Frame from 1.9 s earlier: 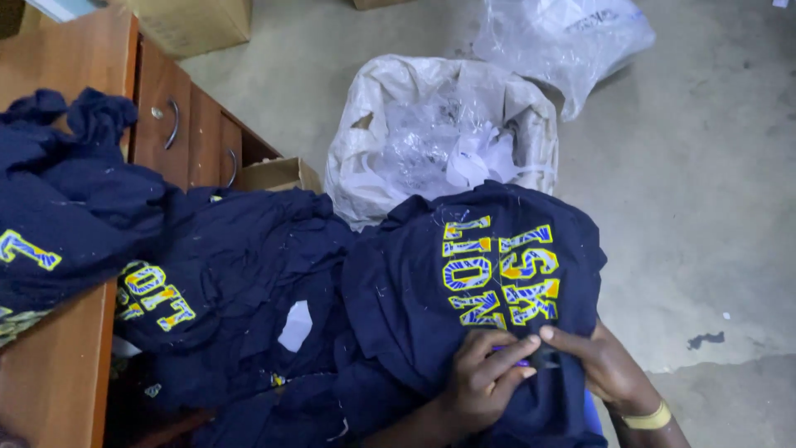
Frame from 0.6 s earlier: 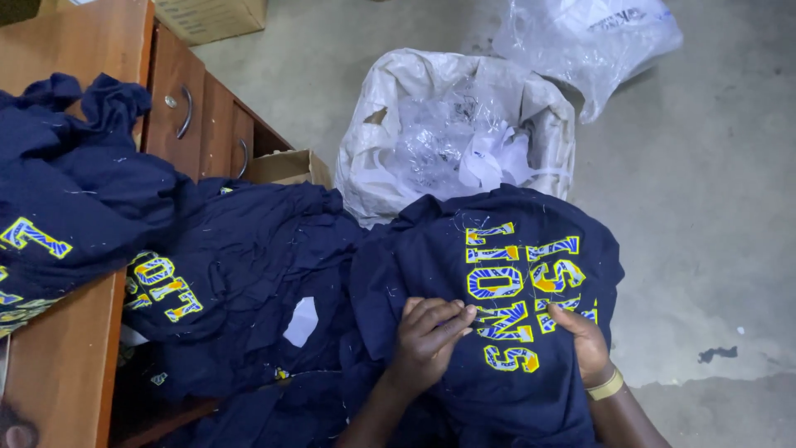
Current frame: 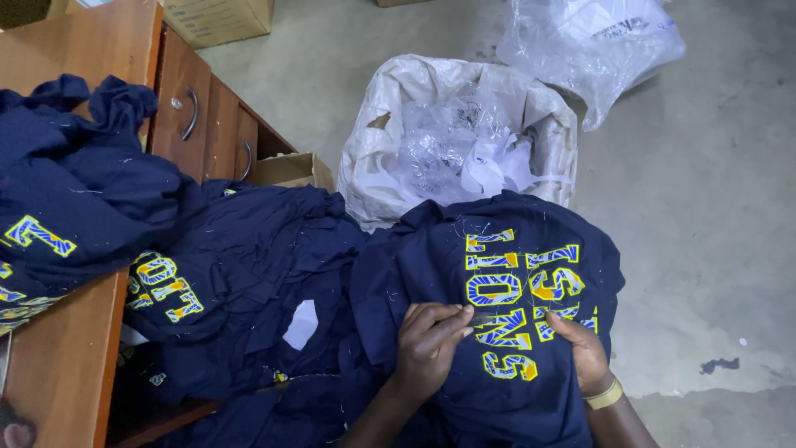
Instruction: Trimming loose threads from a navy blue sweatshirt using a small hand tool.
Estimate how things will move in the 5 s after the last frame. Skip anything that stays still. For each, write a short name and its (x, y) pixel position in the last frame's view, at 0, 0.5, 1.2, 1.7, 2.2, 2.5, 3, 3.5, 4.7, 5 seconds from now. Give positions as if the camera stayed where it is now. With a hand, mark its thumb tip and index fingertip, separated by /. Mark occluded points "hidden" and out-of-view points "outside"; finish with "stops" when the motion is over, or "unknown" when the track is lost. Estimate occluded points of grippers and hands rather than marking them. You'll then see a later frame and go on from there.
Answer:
purple thread snips: (475, 321) (479, 324) (468, 322) (467, 322) (495, 337) (506, 343) (504, 337) (515, 332) (502, 335) (502, 336)
left hand: (468, 321)/(472, 311) (471, 322)/(476, 314) (463, 324)/(465, 313) (462, 321)/(464, 314) (488, 347)/(492, 330) (495, 349)/(504, 339) (504, 339)/(503, 318) (514, 334)/(515, 315) (507, 336)/(508, 315) (507, 336)/(506, 315)
right hand: (552, 313)/(533, 294) (552, 313)/(532, 293) (555, 312)/(532, 293) (549, 313)/(526, 296) (530, 341)/(529, 312) (535, 323)/(529, 299) (542, 354)/(533, 336) (533, 358)/(525, 340) (529, 384)/(525, 366) (532, 383)/(525, 369)

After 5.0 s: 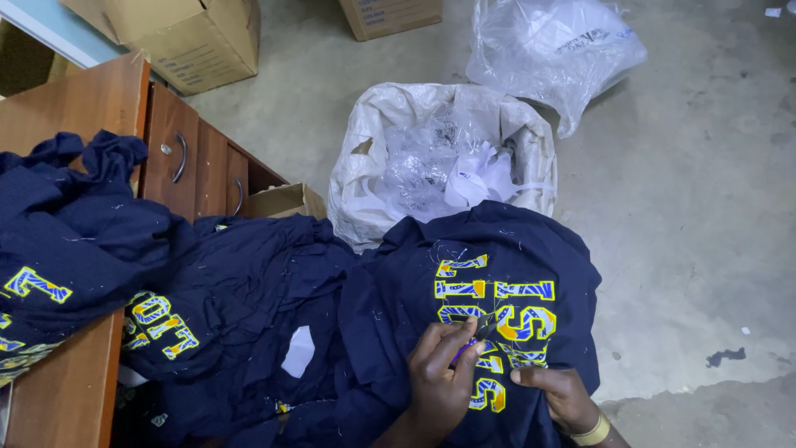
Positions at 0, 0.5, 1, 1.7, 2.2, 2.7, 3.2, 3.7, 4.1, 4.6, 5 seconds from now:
purple thread snips: (473, 341) (475, 334) (479, 326) (476, 326) (477, 328) (479, 316) (484, 312) (490, 338) (494, 331) (485, 328) (486, 329)
left hand: (477, 340)/(474, 320) (478, 336)/(477, 319) (476, 331)/(477, 318) (475, 326)/(473, 309) (471, 327)/(474, 314) (478, 320)/(478, 303) (478, 316)/(481, 302) (489, 338)/(488, 321) (485, 334)/(490, 318) (476, 328)/(483, 315) (478, 326)/(487, 312)
right hand: (520, 389)/(512, 375) (519, 392)/(513, 379) (518, 387)/(514, 372) (511, 383)/(513, 338) (520, 385)/(514, 353) (519, 361)/(513, 339) (524, 359)/(512, 333) (521, 353)/(516, 338) (524, 350)/(517, 339) (520, 358)/(513, 340) (517, 350)/(507, 333)

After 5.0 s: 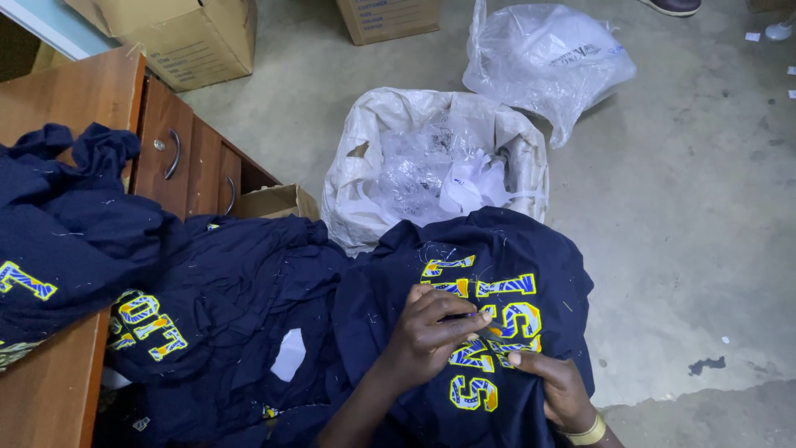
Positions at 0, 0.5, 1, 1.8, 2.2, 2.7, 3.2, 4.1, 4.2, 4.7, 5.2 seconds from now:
purple thread snips: (485, 333) (481, 329) (489, 330) (488, 335) (485, 338) (485, 337) (481, 342) (491, 349) (485, 343) stops
left hand: (478, 331)/(487, 317) (475, 331)/(478, 315) (482, 334)/(487, 319) (479, 335)/(486, 320) (482, 341)/(483, 326) (480, 337)/(481, 324) (481, 342)/(480, 325) (482, 346)/(489, 340) (480, 344)/(483, 336) (480, 340)/(483, 325) (481, 339)/(486, 329)
right hand: (512, 356)/(503, 339) (507, 349)/(500, 325) (509, 352)/(507, 333) (512, 372)/(506, 352) (519, 337)/(518, 304) (522, 338)/(521, 306) (530, 330)/(529, 299) (527, 331)/(526, 305) (528, 332)/(524, 308) (525, 340)/(523, 314) (524, 340)/(521, 308)

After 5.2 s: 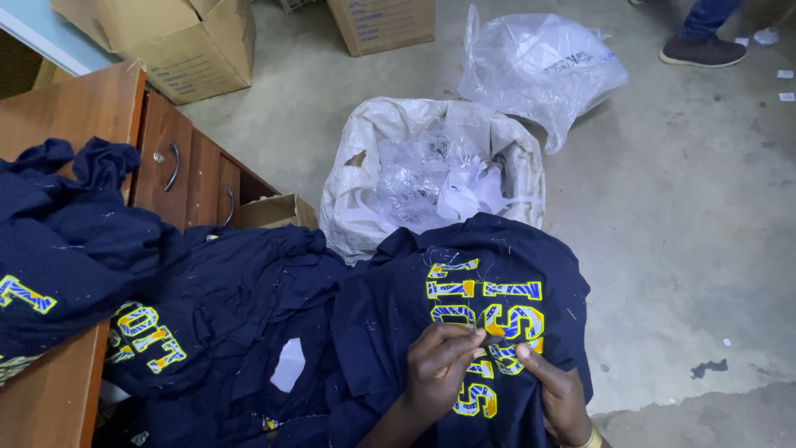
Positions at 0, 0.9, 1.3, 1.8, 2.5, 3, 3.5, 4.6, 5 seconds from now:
purple thread snips: (485, 343) (490, 345) (498, 375) (490, 363) (510, 372) (465, 306) (444, 345) (475, 365) (474, 365)
left hand: (478, 342)/(482, 333) (492, 345)/(493, 326) (492, 377)/(496, 363) (493, 366)/(493, 350) (522, 380)/(522, 347) (453, 327)/(463, 294) (456, 339)/(474, 335) (483, 363)/(472, 342) (481, 363)/(465, 339)
right hand: (520, 343)/(518, 312) (530, 333)/(523, 298) (548, 342)/(536, 320) (539, 357)/(535, 324) (521, 368)/(523, 332) (528, 366)/(526, 324) (529, 344)/(514, 328) (522, 382)/(513, 358) (517, 382)/(515, 357)

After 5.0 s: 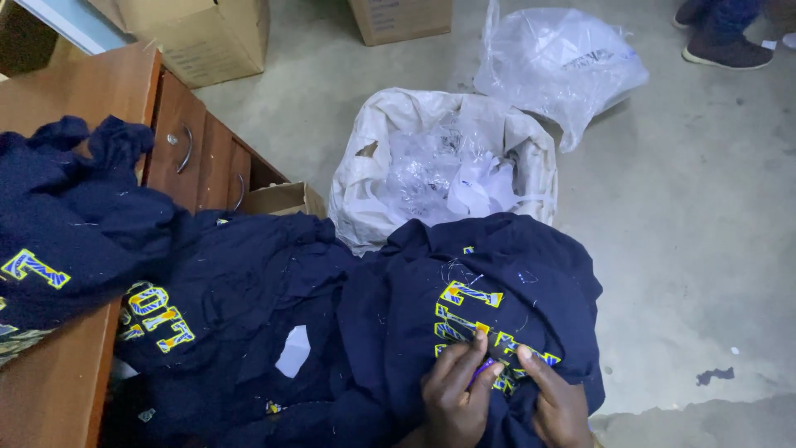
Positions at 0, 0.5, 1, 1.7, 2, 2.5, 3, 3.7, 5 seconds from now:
purple thread snips: (488, 362) (475, 360) (475, 366) (474, 350) (474, 352) (494, 350) (497, 352) (503, 343) (483, 339)
left hand: (495, 360)/(480, 335) (486, 357)/(471, 336) (485, 362)/(477, 341) (489, 354)/(493, 338) (489, 355)/(499, 338) (487, 350)/(498, 337) (489, 352)/(497, 337) (488, 345)/(499, 334) (477, 339)/(489, 325)
right hand: (525, 381)/(525, 357) (520, 380)/(518, 355) (543, 365)/(537, 343) (538, 371)/(534, 336) (528, 373)/(534, 338) (540, 355)/(544, 324) (533, 356)/(545, 324) (538, 341)/(556, 303) (549, 353)/(563, 310)

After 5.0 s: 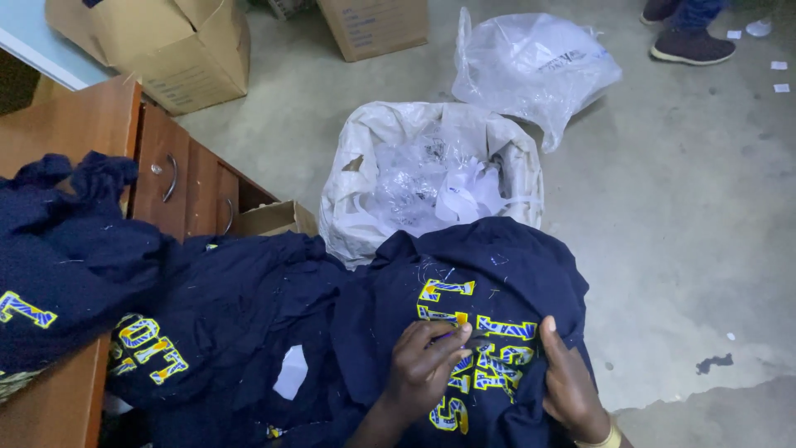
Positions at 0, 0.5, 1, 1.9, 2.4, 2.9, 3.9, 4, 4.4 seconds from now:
purple thread snips: (468, 342) (479, 350) (492, 349) (507, 349) (428, 304) (475, 366) (496, 358) (496, 355) (482, 353)
left hand: (462, 343)/(471, 328) (485, 352)/(484, 332) (503, 349)/(496, 325) (513, 355)/(505, 336) (444, 306)/(438, 283) (495, 372)/(497, 346) (498, 361)/(502, 343) (498, 362)/(499, 339) (488, 359)/(488, 337)
right hand: (537, 350)/(547, 306) (560, 317)/(544, 306) (551, 325)/(552, 298) (535, 358)/(537, 321) (486, 360)/(478, 321) (536, 335)/(529, 297) (537, 321)/(534, 286) (536, 322)/(534, 287) (542, 343)/(529, 317)

